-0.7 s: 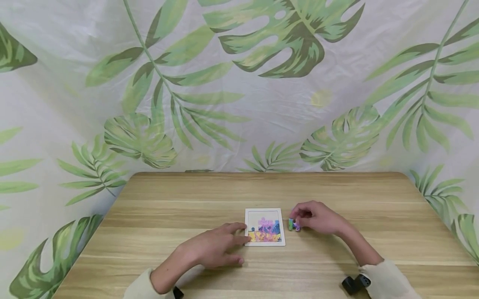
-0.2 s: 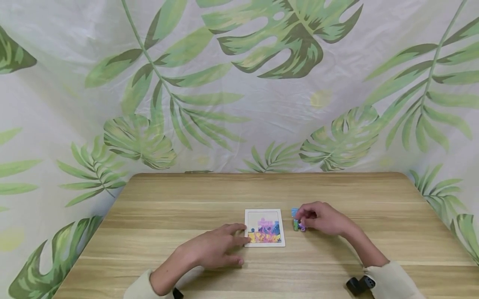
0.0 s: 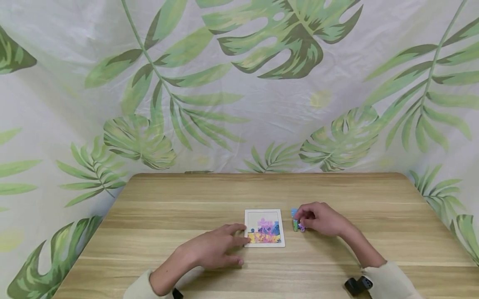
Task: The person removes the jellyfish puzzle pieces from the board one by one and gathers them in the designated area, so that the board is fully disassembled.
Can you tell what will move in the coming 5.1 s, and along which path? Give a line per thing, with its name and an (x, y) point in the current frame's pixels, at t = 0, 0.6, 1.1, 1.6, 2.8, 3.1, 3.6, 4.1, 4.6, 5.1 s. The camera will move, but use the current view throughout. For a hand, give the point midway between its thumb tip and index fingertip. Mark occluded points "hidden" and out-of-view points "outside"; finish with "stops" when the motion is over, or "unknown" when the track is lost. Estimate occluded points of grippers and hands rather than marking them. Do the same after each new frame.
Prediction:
right hand: (289, 221) (289, 223) (290, 223) (279, 220) (255, 223) (256, 223) (257, 223) (255, 221) (255, 218) (262, 218)

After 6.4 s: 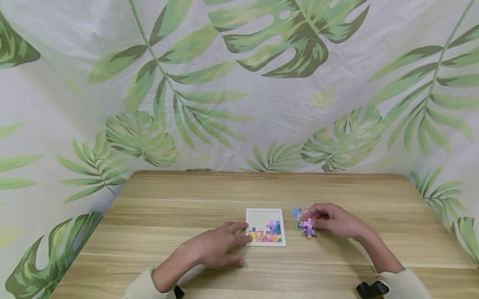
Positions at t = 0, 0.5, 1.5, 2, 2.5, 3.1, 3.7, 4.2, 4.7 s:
pink and purple center puzzle piece: (309, 228) (319, 227) (314, 227) (313, 226) (313, 225) hidden hidden hidden hidden
right hand: (299, 219) (307, 219) (305, 223) (305, 223) (303, 223) (289, 222) (277, 222) (267, 223) (267, 224)

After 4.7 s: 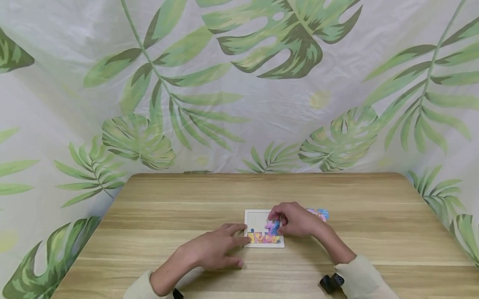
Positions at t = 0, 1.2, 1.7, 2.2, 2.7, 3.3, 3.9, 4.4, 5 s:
pink and blue edge puzzle piece: (272, 227) (277, 226) (293, 226) (309, 227) (322, 230) (326, 228) stops
right hand: (265, 225) (269, 220) (283, 219) (298, 221) (311, 224) (314, 223) (317, 226) (317, 225) (291, 223)

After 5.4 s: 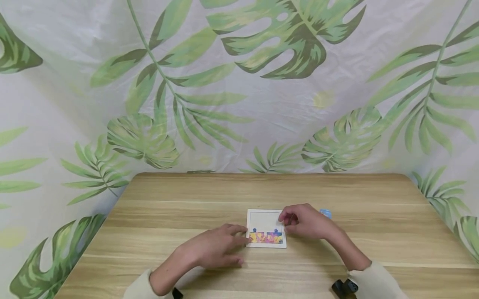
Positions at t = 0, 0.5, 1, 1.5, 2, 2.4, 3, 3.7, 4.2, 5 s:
yellow and orange corner puzzle piece: (254, 237) (254, 237) (254, 237) (255, 236) (256, 235) (256, 235) (256, 235) (273, 235) (289, 239) (306, 243)
right hand: (274, 225) (256, 230) (251, 233) (252, 232) (251, 233) (250, 232) (249, 227) (265, 227) (279, 230) (295, 235)

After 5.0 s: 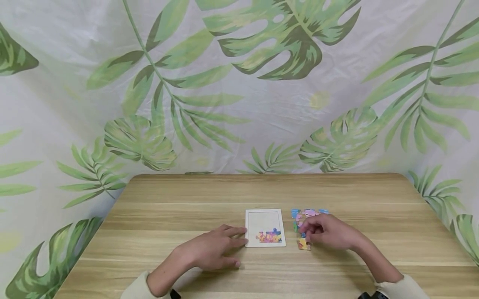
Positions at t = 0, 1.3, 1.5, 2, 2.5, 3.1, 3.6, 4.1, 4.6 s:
right hand: (293, 235) (295, 235) (294, 235) (280, 233) (264, 230) (256, 234) stops

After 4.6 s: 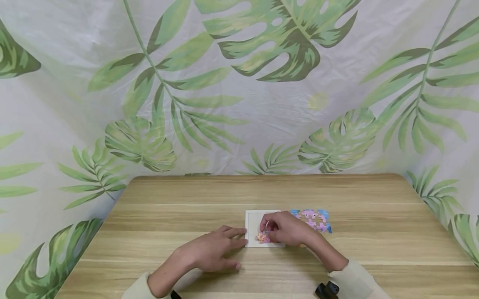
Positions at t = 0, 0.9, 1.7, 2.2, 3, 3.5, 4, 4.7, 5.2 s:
orange and pink edge puzzle piece: (263, 238) (269, 239) (295, 240) (310, 240) (316, 241) (314, 241) (314, 242) (312, 241) hidden
right hand: (257, 232) (262, 232) (286, 233) (301, 233) (306, 236) (305, 238) (308, 236) (302, 235) (290, 233)

